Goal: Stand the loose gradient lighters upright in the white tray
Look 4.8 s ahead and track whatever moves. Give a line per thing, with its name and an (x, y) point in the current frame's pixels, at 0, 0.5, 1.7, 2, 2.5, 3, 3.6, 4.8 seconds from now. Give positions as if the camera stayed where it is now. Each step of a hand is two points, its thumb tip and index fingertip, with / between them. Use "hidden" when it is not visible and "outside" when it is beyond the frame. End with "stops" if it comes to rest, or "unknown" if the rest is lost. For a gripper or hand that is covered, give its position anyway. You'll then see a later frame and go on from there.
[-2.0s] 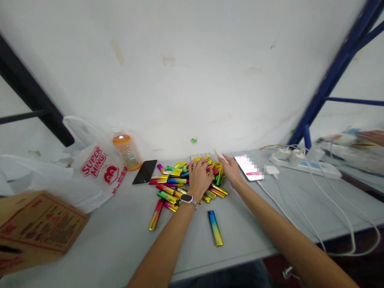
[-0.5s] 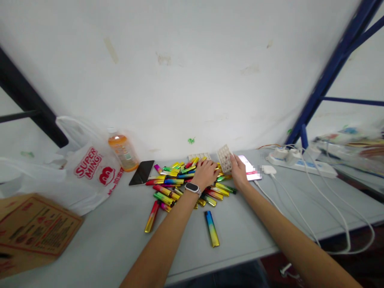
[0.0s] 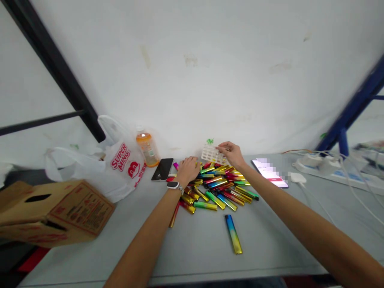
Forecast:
white slotted tray: (210, 154) (195, 157) (195, 161) (195, 161) (193, 162) (199, 162) stops
red-gold gradient lighter: hidden hidden hidden hidden hidden (223, 166) (226, 175) (210, 161)
left hand: (199, 162)/(200, 161) (197, 168)/(199, 169) (191, 167)/(191, 166) (193, 168)/(195, 167) (197, 173)/(199, 174) (199, 171)/(199, 174) (203, 173)/(202, 175) (212, 161)/(209, 159)
right hand: (217, 147)/(220, 148) (200, 151)/(195, 150) (212, 163)/(208, 162) (215, 165)/(209, 163) (207, 168)/(204, 165) (226, 152)/(222, 164) (223, 161)/(223, 177) unknown

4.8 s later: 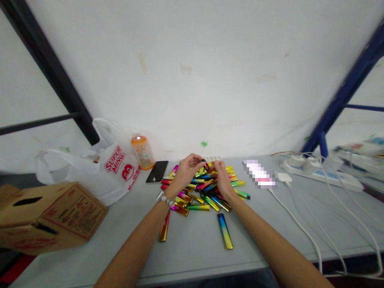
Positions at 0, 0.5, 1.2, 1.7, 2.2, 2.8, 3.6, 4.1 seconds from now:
red-gold gradient lighter: (203, 162) (198, 154) stops
green-gold gradient lighter: hidden hidden (201, 171) (205, 157) (210, 163) (216, 171) (197, 156) (195, 154)
left hand: (205, 163)/(203, 160) (200, 153)/(202, 152) (194, 155)/(202, 149) (188, 154)/(194, 149) (193, 173)/(197, 174) (196, 174)/(198, 173) (198, 152)/(198, 150) (196, 152)/(198, 151)

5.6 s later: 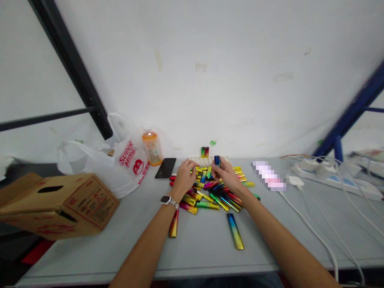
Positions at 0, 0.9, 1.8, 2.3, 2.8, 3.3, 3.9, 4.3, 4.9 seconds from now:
blue-gold gradient lighter: (217, 162) (231, 170) (222, 175) (201, 150) stops
green-gold gradient lighter: hidden hidden hidden hidden hidden hidden (198, 169) (203, 158) (205, 169)
left hand: (195, 167)/(200, 168) (201, 170)/(205, 172) (221, 170)/(221, 167) (200, 148)/(203, 147) (200, 150)/(201, 149) (197, 151)/(201, 149) (201, 175)/(199, 172) (210, 161)/(208, 159) (212, 176)/(208, 175)
right hand: (211, 165)/(213, 166) (234, 157)/(227, 177) (222, 160)/(216, 180) (228, 158)/(220, 167) (228, 158)/(220, 168) (227, 158)/(218, 169) (225, 159)/(217, 171) (226, 158)/(219, 170) (212, 169)/(210, 173)

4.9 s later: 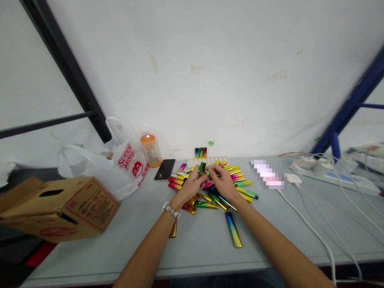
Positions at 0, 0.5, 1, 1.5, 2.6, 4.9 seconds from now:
green-gold gradient lighter: (202, 169) (197, 173) (197, 172) (205, 174) (192, 154) (190, 154)
blue-gold gradient lighter: hidden hidden hidden hidden (195, 185) (193, 173)
left hand: (209, 176)/(205, 175) (204, 167)/(202, 181) (203, 167)/(201, 183) (203, 168)/(205, 176) (191, 188)/(196, 184) (183, 161)/(195, 178)
right hand: (209, 170)/(207, 173) (211, 168)/(210, 178) (212, 168)/(210, 180) (206, 172)/(206, 172) (192, 152)/(190, 152) (213, 164)/(211, 175)

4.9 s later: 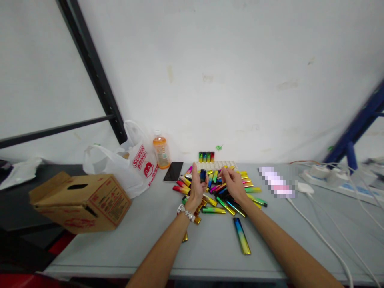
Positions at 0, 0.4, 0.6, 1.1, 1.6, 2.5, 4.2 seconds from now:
blue-gold gradient lighter: (203, 176) (204, 175) (207, 175) (213, 164) (196, 158) stops
gold gradient lighter: hidden hidden hidden hidden (200, 181) (196, 170) hidden
left hand: (195, 163)/(204, 180) (202, 167)/(206, 180) (199, 166)/(215, 175) (193, 177)/(199, 170) (195, 183)/(200, 180) (204, 169)/(203, 170) unknown
right hand: (223, 168)/(220, 179) (221, 169)/(220, 180) (216, 172)/(220, 180) (212, 164)/(213, 164) (197, 157)/(194, 155) (195, 154)/(194, 155) (200, 156)/(198, 147)

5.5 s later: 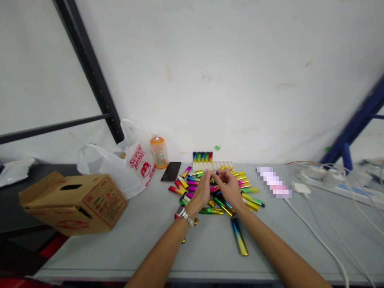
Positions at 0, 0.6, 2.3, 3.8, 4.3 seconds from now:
gold gradient lighter: (212, 175) (216, 157) (212, 158) stops
left hand: (209, 171)/(219, 172) (200, 185)/(205, 184) (204, 166)/(207, 169) (196, 165)/(202, 184) (202, 167)/(207, 183)
right hand: (214, 174)/(215, 175) (214, 157)/(213, 156) (212, 177)/(214, 184) (219, 174)/(217, 180) (216, 175)/(216, 182)

